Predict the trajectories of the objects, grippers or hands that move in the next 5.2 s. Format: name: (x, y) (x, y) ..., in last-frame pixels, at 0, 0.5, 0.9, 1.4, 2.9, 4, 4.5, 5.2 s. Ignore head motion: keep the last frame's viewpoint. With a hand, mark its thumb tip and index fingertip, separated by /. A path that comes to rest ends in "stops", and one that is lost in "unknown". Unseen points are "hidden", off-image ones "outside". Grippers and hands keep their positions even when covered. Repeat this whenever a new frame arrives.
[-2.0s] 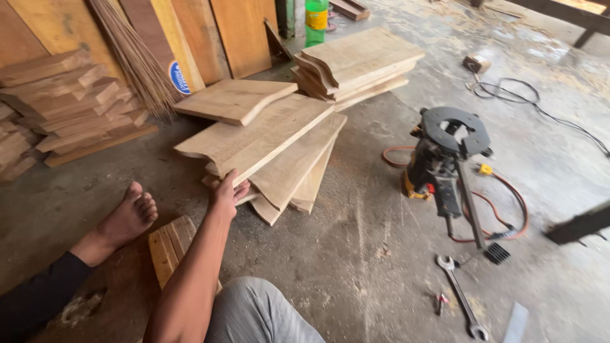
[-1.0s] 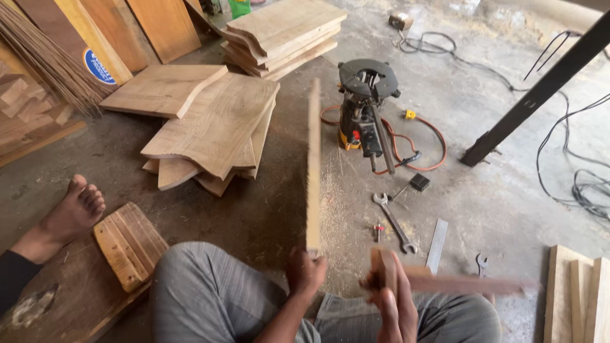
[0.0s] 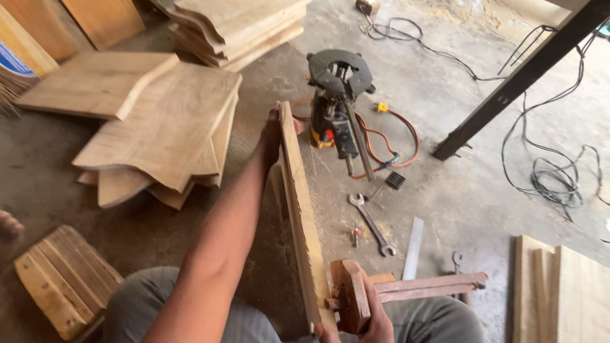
wooden board with a curved end: (300, 219) (268, 213) (273, 224) (279, 228) (265, 194) (280, 235) (278, 232) (280, 226)
wooden marking gauge: (381, 292) (347, 279) (337, 284) (286, 175) (257, 87) (333, 278) outside (338, 265)
left hand: (272, 102)/(287, 114) (227, 121)/(238, 129) (215, 118)/(238, 129) (222, 119)/(240, 128) (224, 120)/(240, 123) (272, 152)/(232, 121) (271, 150)/(237, 112) (277, 149)/(245, 113)
right hand: (321, 320)/(354, 266) (301, 314)/(317, 264) (317, 307)/(317, 266) (258, 188)/(259, 162) (221, 95)/(220, 80) (304, 292)/(309, 246) outside/(317, 295) (300, 281)/(305, 238)

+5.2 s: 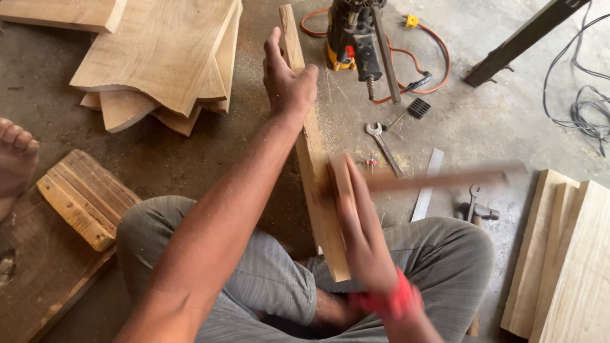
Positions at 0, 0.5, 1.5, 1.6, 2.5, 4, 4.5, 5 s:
wooden board with a curved end: (311, 152) (319, 151) (311, 139) (313, 129) (323, 168) (332, 189) (344, 207) (338, 200)
wooden marking gauge: (381, 185) (391, 193) (431, 306) (434, 304) (418, 242) (523, 74) (593, 2) (457, 211)
left hand: (308, 70)/(274, 25) (318, 68)/(284, 23) (355, 217)/(343, 211) (348, 162)/(339, 171) outside/(322, 19) (348, 33)/(348, 73) (376, 46)/(377, 87) (372, 21)/(376, 78)
right hand: (345, 198)/(346, 159) (356, 210)/(357, 172) (419, 327)/(409, 277) (421, 334)/(411, 274) (386, 281)/(378, 179) (443, 151)/(474, 28) (492, 69)/outside (404, 251)/(441, 146)

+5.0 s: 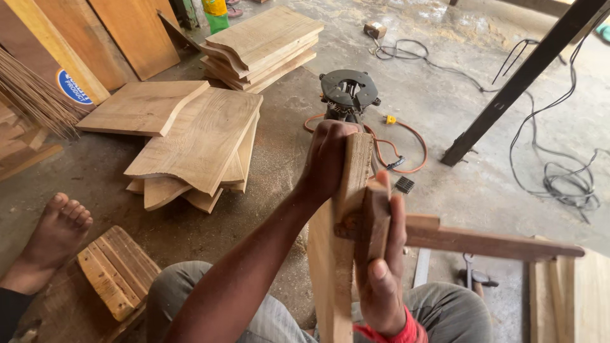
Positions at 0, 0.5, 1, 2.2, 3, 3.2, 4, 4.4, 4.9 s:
wooden board with a curved end: (335, 243) (331, 236) (326, 232) (334, 243) (327, 227) (331, 235) (332, 234) (336, 243) (323, 213)
wooden marking gauge: (415, 234) (406, 227) (392, 216) (474, 219) (405, 297) (399, 255) (417, 321) (406, 244) outside
left hand: (346, 122)/(355, 155) (336, 112)/(341, 145) (337, 123)/(336, 122) (341, 126)/(345, 154) (319, 109)/(334, 142) (329, 106)/(336, 137) (323, 109)/(338, 138) (318, 108)/(339, 141) (308, 97)/(333, 126)
right hand: (380, 263)/(399, 193) (368, 253)/(389, 188) (355, 238)/(373, 171) (442, 243)/(468, 172) (367, 314)/(372, 252) (363, 273)/(374, 220) (374, 319)/(378, 262) (369, 263)/(373, 203) outside/(375, 304)

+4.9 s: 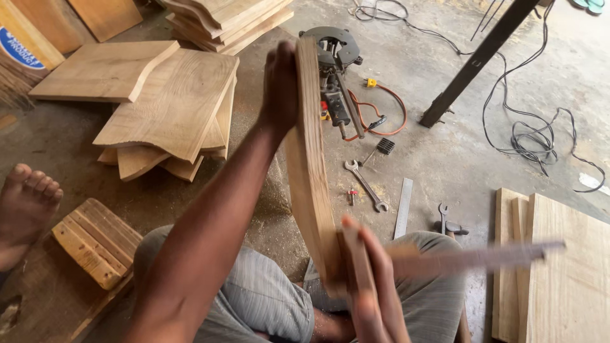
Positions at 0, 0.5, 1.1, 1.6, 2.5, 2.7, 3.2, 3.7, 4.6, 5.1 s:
wooden board with a curved end: (310, 167) (318, 169) (311, 162) (308, 148) (301, 135) (294, 131) (275, 107) (278, 178) (268, 191) (274, 189)
wooden marking gauge: (400, 265) (399, 231) (395, 256) (373, 171) (402, 283) (402, 281) (386, 259) (437, 260) (348, 223) (290, 153)
left hand: (292, 47)/(318, 79) (304, 44)/(319, 78) (293, 30)/(305, 64) (286, 29)/(298, 51) (259, 32)/(251, 25) (241, 32)/(251, 24) (295, 88)/(288, 104) (215, 56)/(237, 71) (203, 98)/(227, 110) (211, 98)/(217, 99)
right hand: (353, 302)/(364, 236) (367, 267)/(367, 206) (363, 267)/(365, 206) (337, 184)/(345, 140) (373, 267)/(369, 245) (375, 277)/(374, 254) (379, 254)/(377, 230) (425, 265)/(415, 232) (331, 251)/(317, 216) (267, 180)/(268, 147)

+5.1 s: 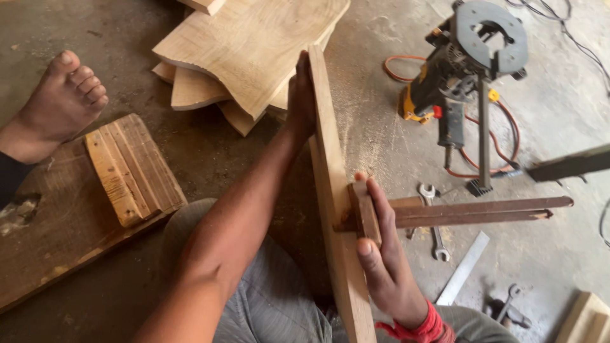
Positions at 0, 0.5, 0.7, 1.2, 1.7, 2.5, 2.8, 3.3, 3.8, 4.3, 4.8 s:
wooden board with a curved end: (334, 195) (338, 191) (339, 175) (345, 175) (345, 177) (373, 216) (373, 215) (370, 211) (372, 207) (370, 211) (399, 214)
wooden marking gauge: (405, 214) (376, 72) (365, 37) (376, 49) (431, 80) (458, 328) (454, 269) (464, 294) (459, 276) outside outside
left hand: (309, 61)/(313, 60) (304, 55)/(333, 72) (301, 54)/(327, 62) (302, 57)/(331, 62) (308, 58)/(318, 52) (400, 165)/(382, 171) (396, 169)/(379, 172) (393, 163)/(377, 167) (395, 165)/(377, 169) (401, 166)/(380, 168) (434, 252)/(414, 247)
right hand: (362, 239)/(373, 183) (333, 77)/(344, 40) (325, 36)/(331, 4) (336, 46)/(337, 15) (407, 81)/(404, 43) (434, 337)/(421, 272) (422, 286)/(417, 234) (430, 315)/(424, 255) (418, 289)/(417, 240) outside outside

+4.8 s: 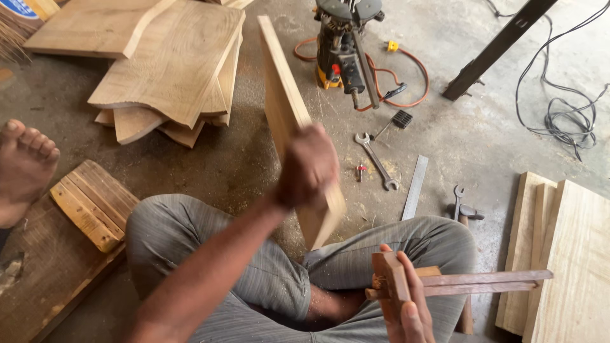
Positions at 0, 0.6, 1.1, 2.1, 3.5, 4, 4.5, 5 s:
wooden board with a curved end: (294, 133) (261, 78) (298, 161) (291, 165) (287, 180) (288, 187) (296, 186) (283, 135)
wooden marking gauge: (427, 284) (434, 282) (394, 189) (383, 169) (460, 32) (381, 78) (396, 55) (369, 197)
left hand: (322, 147)/(323, 159) outside (286, 24)/(283, 27) (288, 35)/(286, 48) (284, 47)/(297, 77) (283, 49)/(294, 75) (288, 50)/(303, 68) outside
right hand: (414, 301)/(401, 257) (427, 296)/(409, 249) (368, 235)/(364, 159) (318, 167)/(341, 125) (395, 97)/(408, 8) (324, 117)/(342, 26) (360, 98)/(372, 26) (330, 232)/(334, 159)

